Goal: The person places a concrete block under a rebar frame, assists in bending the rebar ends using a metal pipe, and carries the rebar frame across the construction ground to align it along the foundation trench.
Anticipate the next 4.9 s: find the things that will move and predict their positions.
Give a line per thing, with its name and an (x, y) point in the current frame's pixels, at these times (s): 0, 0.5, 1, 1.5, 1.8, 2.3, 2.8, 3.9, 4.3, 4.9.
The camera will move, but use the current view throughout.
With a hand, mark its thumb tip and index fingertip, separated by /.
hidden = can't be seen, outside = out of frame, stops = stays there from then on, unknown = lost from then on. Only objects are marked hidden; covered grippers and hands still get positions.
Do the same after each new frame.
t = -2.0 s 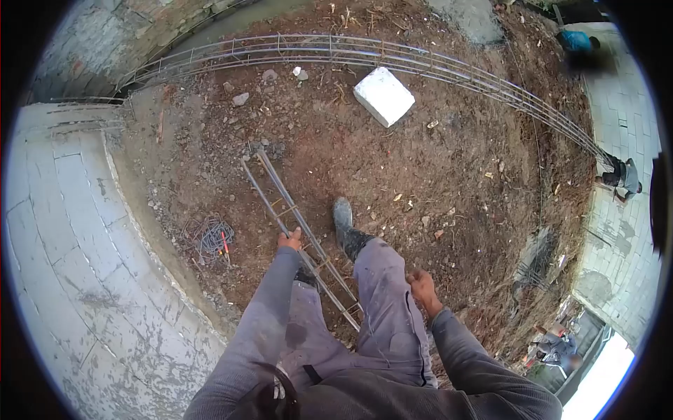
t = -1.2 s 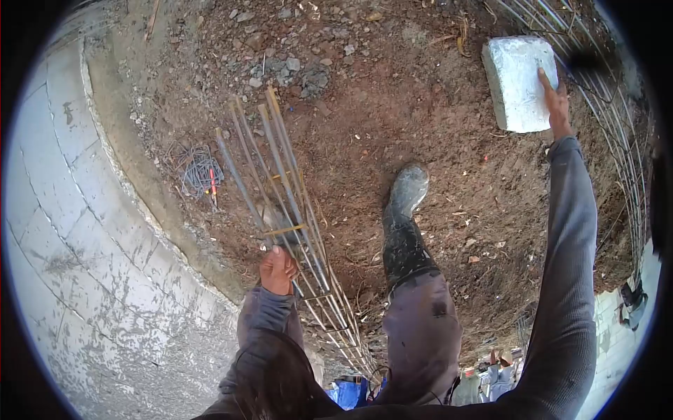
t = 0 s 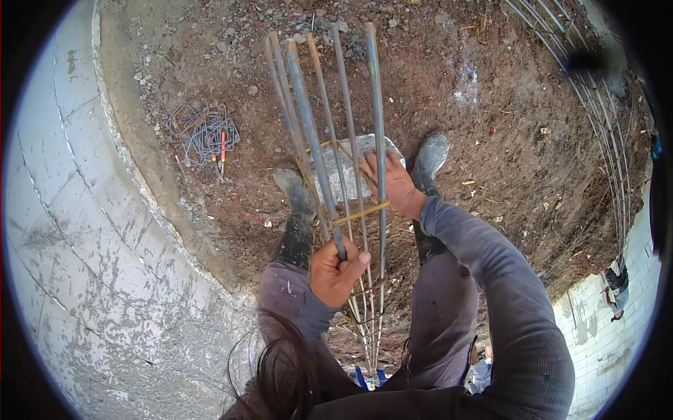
long steel rebar frame: (354, 241) (350, 228) (363, 245) (367, 235) (368, 235) (356, 221) (356, 236) (301, 314) (289, 298) (291, 292)
left hand: (365, 255)/(353, 262) (341, 224)/(321, 210) (363, 268)/(336, 216) (362, 231)/(339, 201) (354, 227)/(341, 211) (346, 239)/(344, 211) (343, 240)/(339, 228) (312, 189)/(289, 146) (345, 215)/(295, 168) (342, 213)/(306, 168)
right hand: (374, 184)/(364, 160) (368, 214)/(383, 201) (361, 226)/(347, 231) (376, 207)/(362, 210) (376, 209)/(362, 213) (383, 212)/(368, 207) (368, 211)/(360, 211) (443, 330)/(459, 325) (449, 316)/(473, 302) (442, 319)/(464, 301)

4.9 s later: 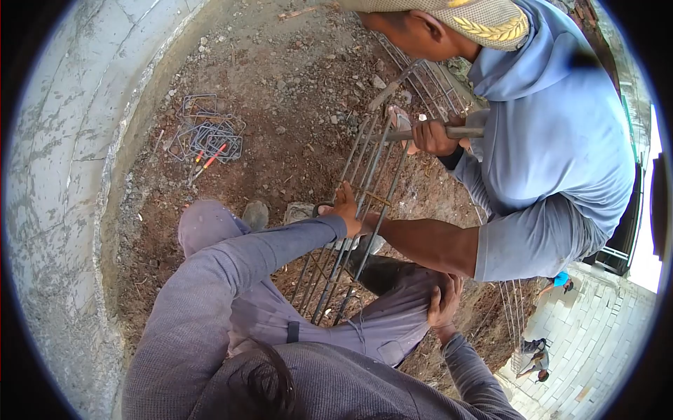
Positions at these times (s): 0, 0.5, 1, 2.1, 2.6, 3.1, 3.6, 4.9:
left hand: (357, 221)/(344, 183) (357, 220)/(344, 181) (357, 221)/(344, 181) (359, 221)/(345, 182) (365, 223)/(346, 173) (304, 119)/(293, 108) (303, 116)/(300, 114) (303, 114)/(302, 114)
right hand: (437, 288)/(448, 271) (438, 290)/(449, 274) (437, 291)/(444, 278) (435, 290)/(442, 275) (359, 348)/(356, 332) (319, 339)/(319, 324) (318, 352)/(319, 337) (298, 342)/(292, 333)

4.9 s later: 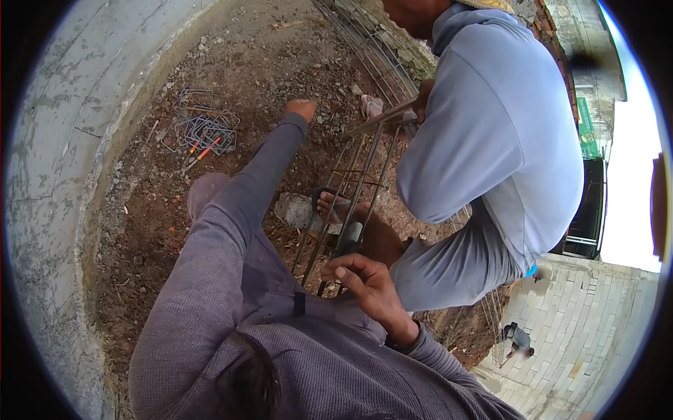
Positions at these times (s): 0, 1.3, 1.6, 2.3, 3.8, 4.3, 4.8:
long steel rebar frame: (336, 223) (336, 223) (336, 223) (349, 208) (330, 263) stops
left hand: (314, 102)/(309, 104) (317, 108)/(316, 110) (334, 143)/(323, 146) (348, 207)/(346, 179) (217, 326)/(196, 331) (177, 248)/(166, 251) (174, 331)/(168, 335)
right hand: (343, 270)/(333, 266) (321, 265)/(311, 262) (330, 256)/(320, 254) (342, 225)/(333, 223) (429, 355)/(427, 359) (454, 354)/(449, 350) (428, 363)/(421, 360)

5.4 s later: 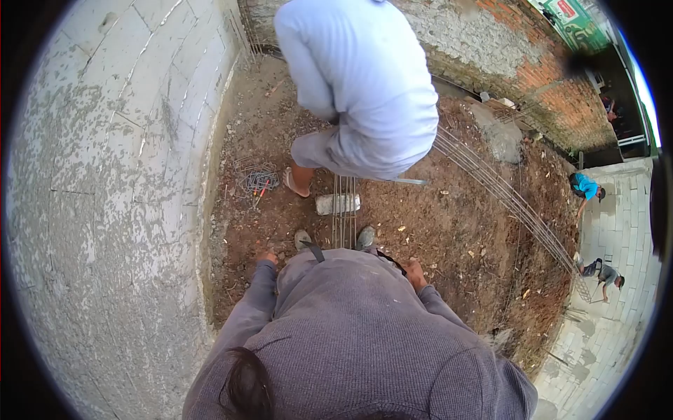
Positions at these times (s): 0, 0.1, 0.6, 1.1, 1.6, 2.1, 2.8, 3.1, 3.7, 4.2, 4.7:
long steel rebar frame: (478, 170) (478, 170) (478, 170) (478, 170) (478, 170) (478, 170) (478, 170) (478, 170) (478, 170) (478, 170) (523, 202)
left hand: (276, 253)/(274, 254) (281, 261)/(278, 260) (257, 246)/(259, 247) (280, 229)/(280, 230) (304, 252)/(299, 248) (330, 267)/(315, 267) (413, 226)/(406, 231) (458, 150)/(457, 153) (500, 158)/(494, 161) (500, 167)/(494, 169) (493, 176)/(487, 180)
right hand: (400, 266)/(402, 268) (404, 269)/(406, 272) (412, 271)/(410, 278) (426, 297)/(424, 302) (451, 288)/(448, 291) (461, 320)/(457, 320) (511, 247)/(508, 249) (538, 226)/(534, 229) (541, 210)/(539, 215) (538, 206)/(537, 212) (535, 200)/(534, 206)

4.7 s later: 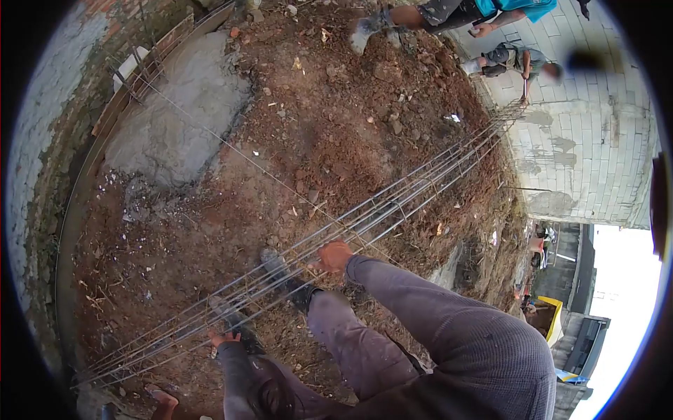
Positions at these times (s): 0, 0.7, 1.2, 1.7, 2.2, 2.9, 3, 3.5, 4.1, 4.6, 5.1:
long steel rebar frame: (294, 268) (294, 271) (288, 270) (289, 269) (289, 270) (288, 279) (279, 294) (250, 333) hidden hidden hidden
left hand: (207, 331)/(213, 331) (209, 332)/(219, 327) (208, 330)/(217, 328) (208, 330)/(216, 331) (210, 332)/(220, 331) (204, 340)/(219, 336) (205, 349)/(219, 346) (198, 368)/(201, 361) outside outside outside
right hand: (311, 265)/(324, 256) (313, 265)/(331, 262) (312, 263)/(328, 259) (311, 264)/(330, 263) (311, 262)/(328, 260) (319, 270)/(342, 269) (317, 275)/(344, 268) (333, 290)/(356, 275) (393, 242)/(381, 269) (353, 239)/(341, 246) (353, 210)/(346, 221)

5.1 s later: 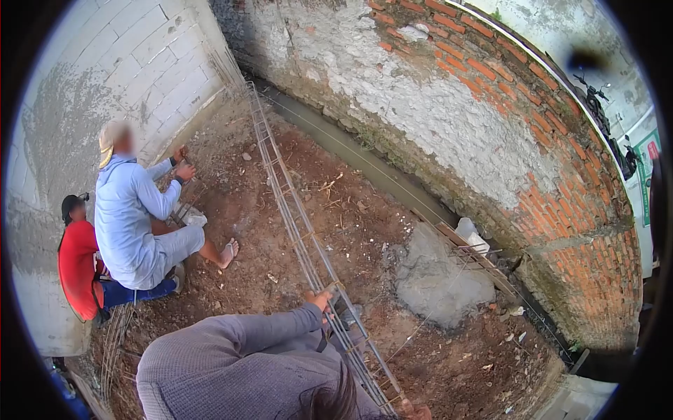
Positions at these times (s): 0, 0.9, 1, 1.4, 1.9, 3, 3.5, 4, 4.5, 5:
long steel rebar frame: (347, 325) (361, 317) (359, 313) (302, 222) (298, 202) (268, 151) stops
left hand: (328, 295)/(322, 294) (341, 276)/(337, 277) (340, 277)/(337, 278) (330, 272)/(331, 277) (297, 242)/(295, 245) (257, 127)/(253, 131) (249, 126)/(246, 128) (251, 125)/(248, 127) (249, 127)/(250, 131) (254, 126)/(255, 129)
right hand: (417, 397)/(411, 396) (424, 387)/(425, 387) (414, 371)/(424, 377) (280, 196)/(292, 194) (292, 196)/(296, 205) (281, 200)/(281, 208) (276, 190)/(276, 198) (281, 188)/(281, 198) (285, 194)/(286, 201) (287, 191)/(289, 197)

